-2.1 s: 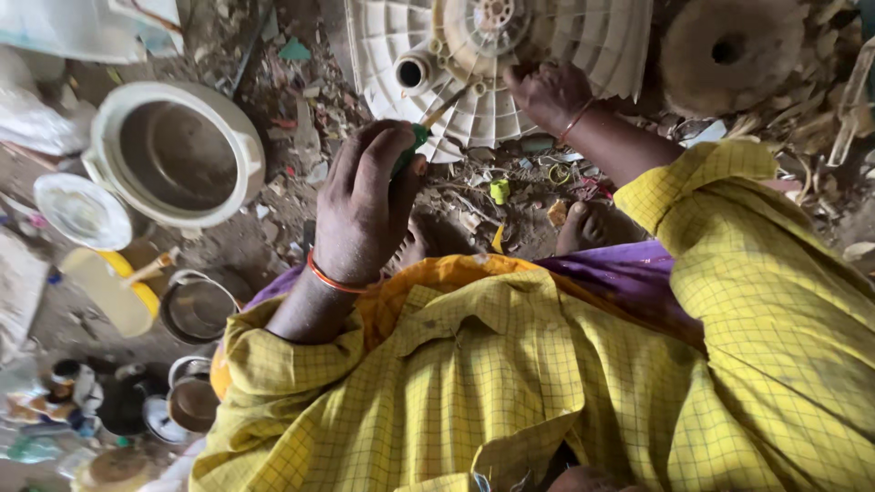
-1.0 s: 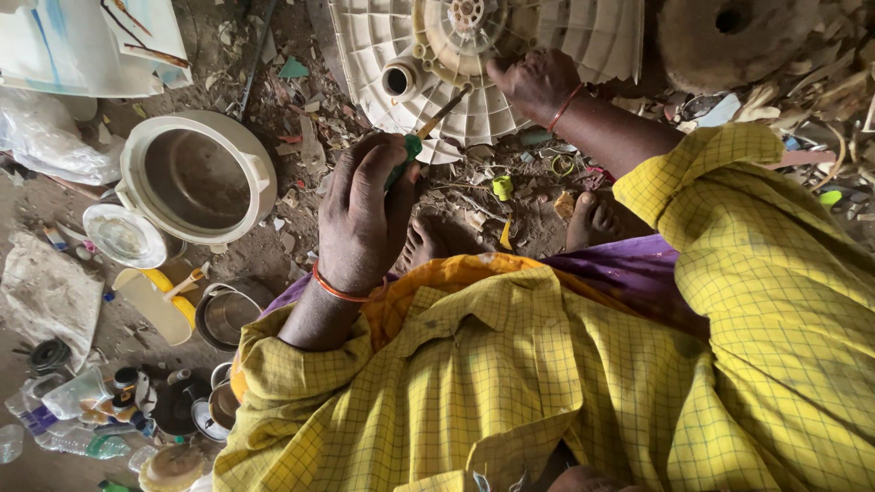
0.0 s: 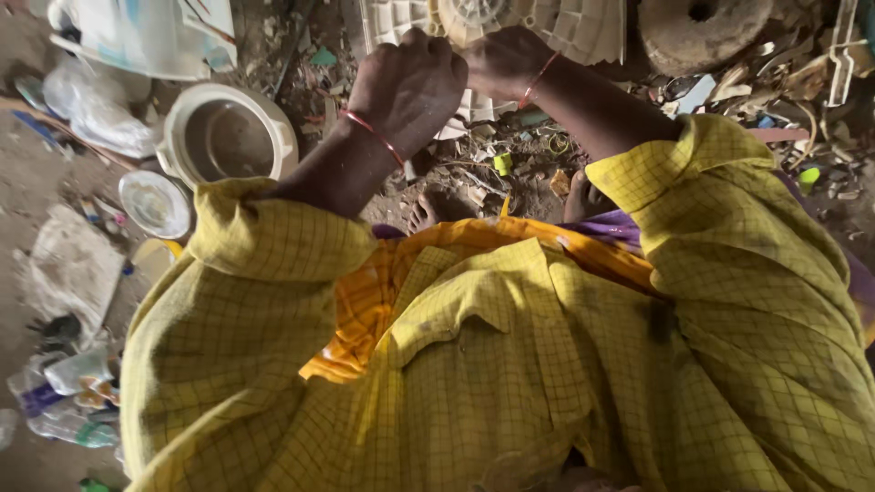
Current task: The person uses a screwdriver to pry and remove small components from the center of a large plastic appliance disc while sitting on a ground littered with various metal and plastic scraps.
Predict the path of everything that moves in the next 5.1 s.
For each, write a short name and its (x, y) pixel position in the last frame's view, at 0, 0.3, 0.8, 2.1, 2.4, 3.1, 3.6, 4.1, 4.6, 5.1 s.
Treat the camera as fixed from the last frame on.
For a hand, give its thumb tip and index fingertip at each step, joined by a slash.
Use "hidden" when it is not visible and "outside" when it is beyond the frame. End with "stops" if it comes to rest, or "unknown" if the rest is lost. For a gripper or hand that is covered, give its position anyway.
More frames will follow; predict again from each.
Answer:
left hand: (440, 82)/(430, 73) (432, 78)/(432, 69) (433, 77)/(430, 79) (469, 24)/(465, 14) (465, 59)/(456, 53) (482, 34)/(482, 15) (484, 18)/(476, 8) (467, 31)/(471, 14) (481, 9)/outside (474, 25)/(471, 13)
right hand: (467, 74)/(475, 71) (466, 79)/(463, 64) (465, 80)/(475, 71) (478, 41)/(482, 36) (480, 52)/(498, 51) (496, 44)/(508, 41) (495, 32)/(510, 30) (492, 45)/(507, 42) (496, 37)/(507, 29) (505, 38)/(497, 33)

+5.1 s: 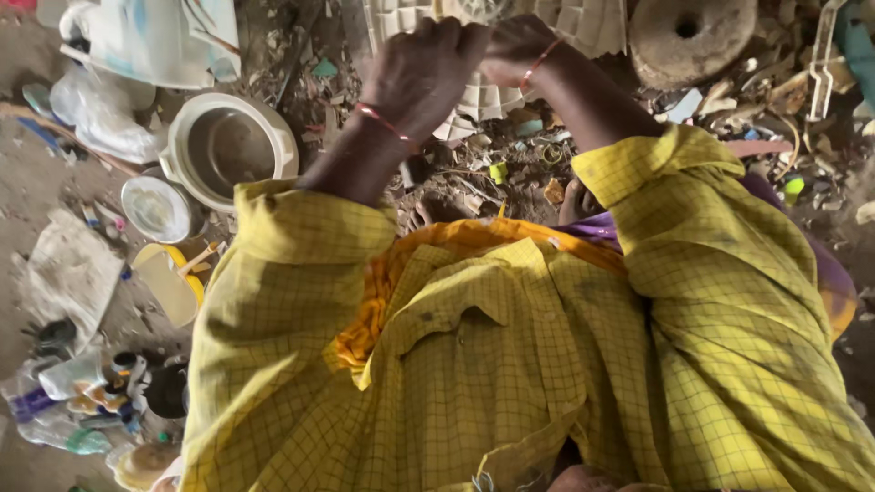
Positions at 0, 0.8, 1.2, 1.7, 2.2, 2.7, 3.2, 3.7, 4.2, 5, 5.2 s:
left hand: (462, 47)/(459, 36) (533, 20)/(523, 47) outside outside (460, 57)/(448, 38) (447, 61)/(467, 19) (436, 93)/(460, 73) (481, 79)/(457, 47) (465, 74)/(443, 45) (471, 71)/(456, 47) (467, 104)/(468, 70)
right hand: (491, 61)/(483, 57) (475, 55)/(469, 48) (476, 55)/(473, 50) (476, 65)/(476, 61) (474, 69)/(480, 66) (468, 66)/(476, 63) (478, 69)/(478, 71) (458, 85)/(455, 70) (457, 82)/(466, 71) (461, 78)/(462, 63) (468, 70)/(465, 52)

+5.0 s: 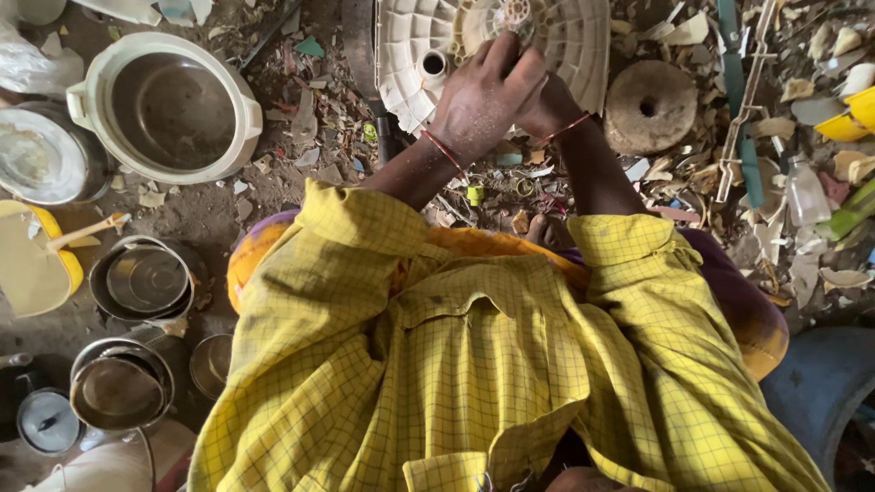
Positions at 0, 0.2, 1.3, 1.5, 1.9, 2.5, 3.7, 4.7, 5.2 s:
green-handled screwdriver: hidden (523, 77) hidden hidden hidden hidden hidden (554, 57) (551, 68)
left hand: (535, 81)/(535, 56) (531, 105)/(547, 75) (522, 66)/(538, 14) (510, 67)/(543, 38) (538, 75)/(531, 44) (539, 73)/(541, 51) (549, 62)/(566, 46) (572, 68)/(551, 44) (568, 76)/(550, 52)
right hand: (493, 93)/(495, 82) (496, 90)/(495, 75) (506, 83)/(515, 82) (505, 86)/(515, 81) (505, 88)/(515, 74) (512, 90)/(511, 76) (506, 82)/(508, 50) (507, 85)/(511, 58) (508, 88)/(515, 53)

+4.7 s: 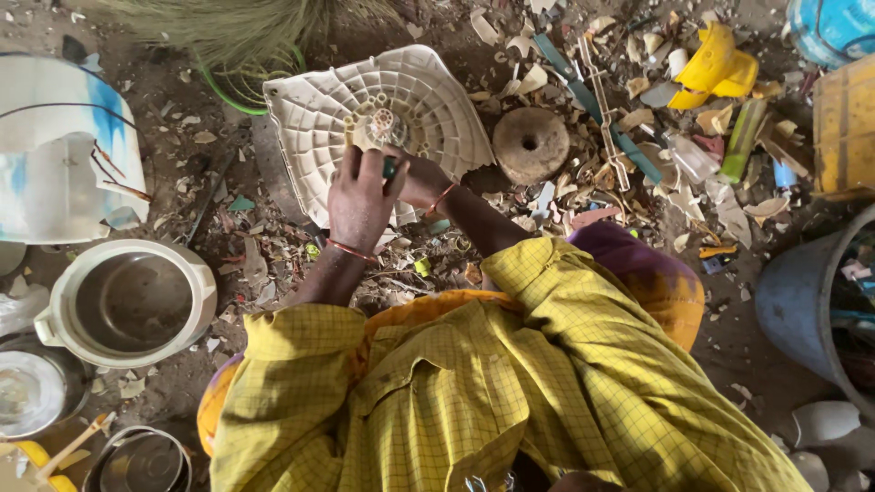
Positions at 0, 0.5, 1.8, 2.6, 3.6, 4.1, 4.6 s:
green-handled screwdriver: (390, 167) (390, 176) (391, 187) (383, 194) (378, 201) hidden hidden
left hand: (407, 168)/(382, 158) (406, 176)/(383, 166) (383, 186)/(381, 166) (394, 196)/(372, 173) (385, 202)/(366, 179) (381, 205)/(373, 179) (375, 208)/(375, 184)

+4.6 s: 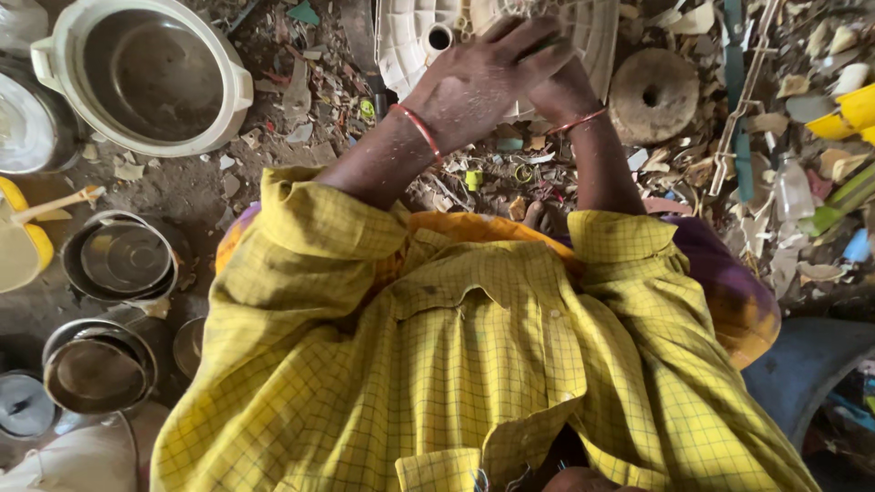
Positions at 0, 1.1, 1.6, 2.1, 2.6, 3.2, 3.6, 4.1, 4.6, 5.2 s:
left hand: (528, 69)/(554, 35) (456, 65)/(472, 35) (454, 79)/(471, 46) (478, 83)/(500, 51) (484, 87)/(505, 56) (465, 97)/(503, 53) (467, 91)/(503, 52) (463, 91)/(497, 50) (464, 80)/(490, 46) (490, 49)/(504, 26)
right hand: (508, 59)/(511, 46) (501, 53)/(519, 54) (508, 63)/(514, 49) (503, 71)/(516, 61) (503, 84)/(501, 57) (514, 67)/(519, 51) (509, 57)/(520, 48) (506, 63)/(512, 58) outside (819, 146)/(817, 140)

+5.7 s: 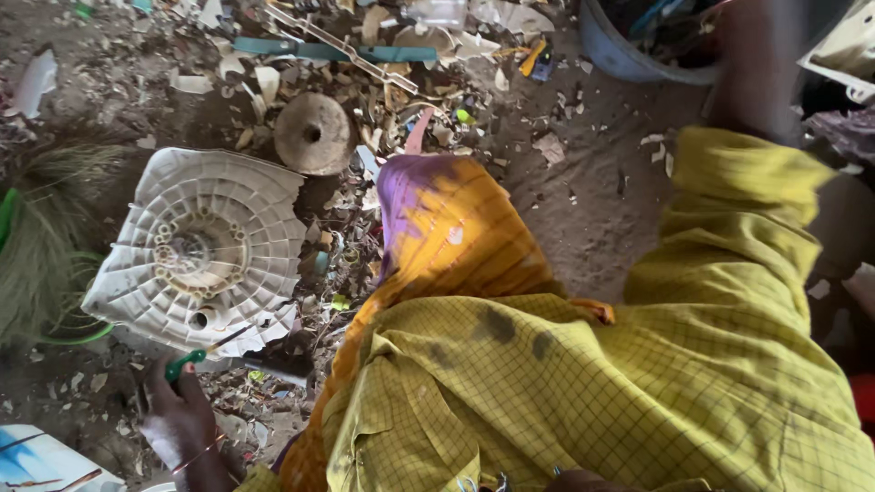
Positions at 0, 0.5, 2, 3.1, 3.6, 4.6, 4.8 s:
green-handled screwdriver: (202, 354) (189, 378) (189, 434) hidden outside (182, 375) (183, 374)
large ribbed white plastic appliance disc: (200, 251) (200, 251) (200, 251) (255, 264) (240, 324) (155, 398) (155, 398)
left hand: (185, 365)/(172, 363) (198, 380)/(172, 368) (174, 430)/(153, 425) (139, 489)/(118, 490) outside (200, 369)/(155, 370) (201, 368)/(156, 369)
right hand: (579, 75)/(570, 60) (593, 404)/(569, 420) (230, 364)/(225, 347) (317, 255)/(336, 255) (312, 360)/(325, 363) (271, 331)/(269, 326) (272, 332)/(273, 327)

